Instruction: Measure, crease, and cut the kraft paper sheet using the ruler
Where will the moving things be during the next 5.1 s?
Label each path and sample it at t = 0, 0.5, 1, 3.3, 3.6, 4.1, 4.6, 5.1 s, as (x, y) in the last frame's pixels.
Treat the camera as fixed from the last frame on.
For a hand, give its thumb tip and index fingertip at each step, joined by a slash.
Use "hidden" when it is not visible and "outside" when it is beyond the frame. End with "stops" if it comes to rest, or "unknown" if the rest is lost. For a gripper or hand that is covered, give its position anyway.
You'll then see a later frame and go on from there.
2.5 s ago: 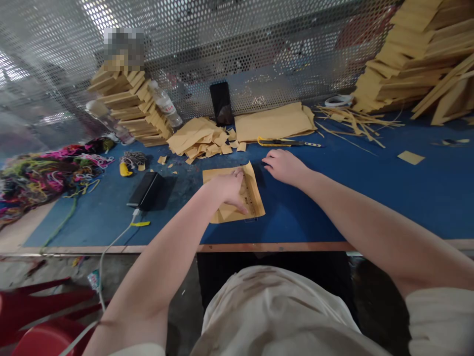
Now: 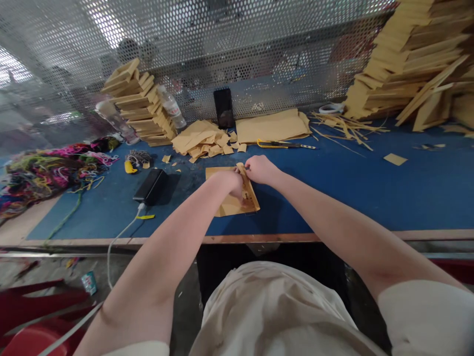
creased kraft paper sheet: (233, 193) (232, 193) (231, 194) (231, 193) (232, 190) (230, 191) (235, 190) (244, 193)
clear plastic ruler: (246, 196) (245, 196) hidden hidden (246, 195) (246, 201) (250, 206) (256, 202)
right hand: (246, 170)/(247, 175) (254, 185)/(251, 188) (259, 202)/(256, 205) (262, 210)/(258, 210) (284, 186)/(277, 182) (262, 210)/(255, 208) (267, 200)/(260, 196) (266, 217)/(266, 208)

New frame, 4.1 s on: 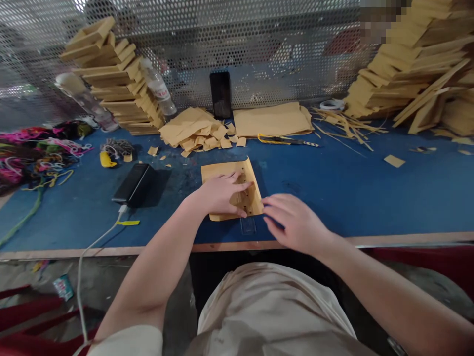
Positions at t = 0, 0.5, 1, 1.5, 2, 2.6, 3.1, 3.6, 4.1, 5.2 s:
creased kraft paper sheet: (231, 191) (235, 190) (245, 193) stops
clear plastic ruler: (245, 201) (249, 206) (256, 202) (273, 212) (273, 186) (264, 192) (275, 188) (275, 183) (278, 185) (278, 185)
left hand: (248, 217)/(252, 182) (245, 200)/(246, 179) (247, 202)/(251, 181) (247, 196)/(252, 169) (257, 189)/(271, 163) (253, 183)/(261, 172) (257, 187)/(262, 171) (252, 186)/(267, 179) (252, 185)/(265, 179) (262, 197)/(262, 176)
right hand: (269, 214)/(260, 212) (272, 202)/(264, 197) (273, 222)/(272, 212) (298, 246)/(295, 250) (285, 210)/(284, 214) (272, 219)/(268, 218) (278, 217)/(276, 211) (289, 214)/(278, 205) (274, 223)/(267, 213) (270, 229)/(262, 214)

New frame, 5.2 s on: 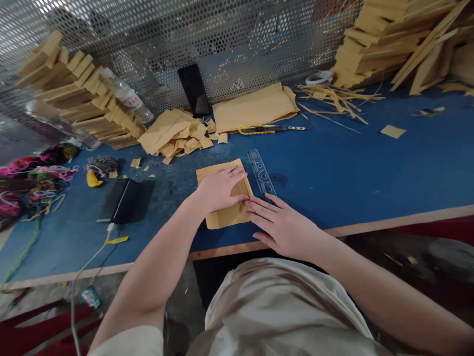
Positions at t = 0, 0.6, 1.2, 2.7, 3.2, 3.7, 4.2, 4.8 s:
clear plastic ruler: (263, 181) (271, 196) (250, 188) (248, 194) stops
left hand: (247, 196)/(246, 173) (247, 198)/(245, 175) (248, 198)/(240, 169) (245, 205)/(240, 166) (246, 205)/(240, 165) (247, 210)/(239, 167) unknown
right hand: (254, 231)/(246, 216) (282, 229)/(275, 222) (261, 211)/(253, 207) (249, 208)/(241, 184) (249, 207)/(241, 181) (248, 205)/(240, 181) (278, 184)/(279, 176) (266, 177)/(261, 173)

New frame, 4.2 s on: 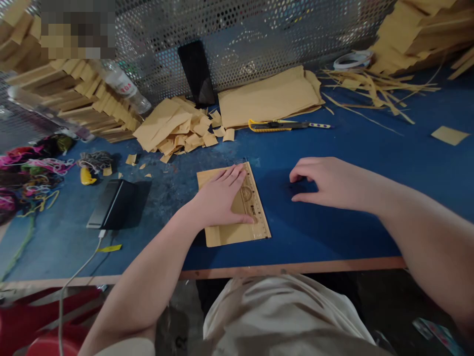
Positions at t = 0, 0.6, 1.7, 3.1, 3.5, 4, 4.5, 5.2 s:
clear plastic ruler: (254, 200) (252, 201) (253, 202) (252, 202) (252, 201) (250, 202) (249, 201) (225, 202)
right hand: (293, 196)/(295, 186) (280, 189)/(274, 183) (256, 174)/(262, 165) (252, 154)/(259, 149) (258, 170)/(262, 171) (268, 193)/(271, 202) (290, 244)/(298, 256) (268, 185)/(257, 189)

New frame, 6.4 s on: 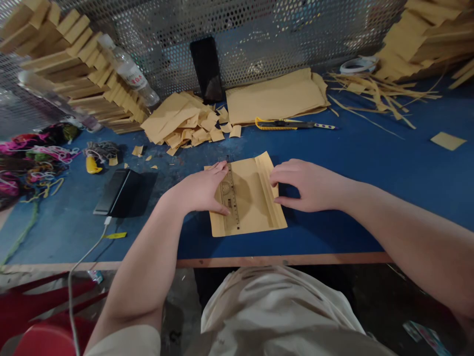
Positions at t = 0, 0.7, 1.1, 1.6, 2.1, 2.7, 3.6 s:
clear plastic ruler: (229, 196) (230, 195) (237, 198) (245, 199) (254, 195) (254, 180) (249, 179)
left hand: (227, 214)/(229, 167) (227, 214)/(232, 167) (238, 208)/(234, 169) (231, 195)/(238, 184) (248, 204)/(251, 186) (250, 186)/(255, 176) (246, 181)/(250, 171)
right hand: (274, 199)/(273, 193) (278, 196)/(275, 190) (278, 190)/(273, 188) (267, 164)/(254, 170) (265, 155)/(256, 153) (285, 134)/(290, 128) (287, 141)/(277, 149)

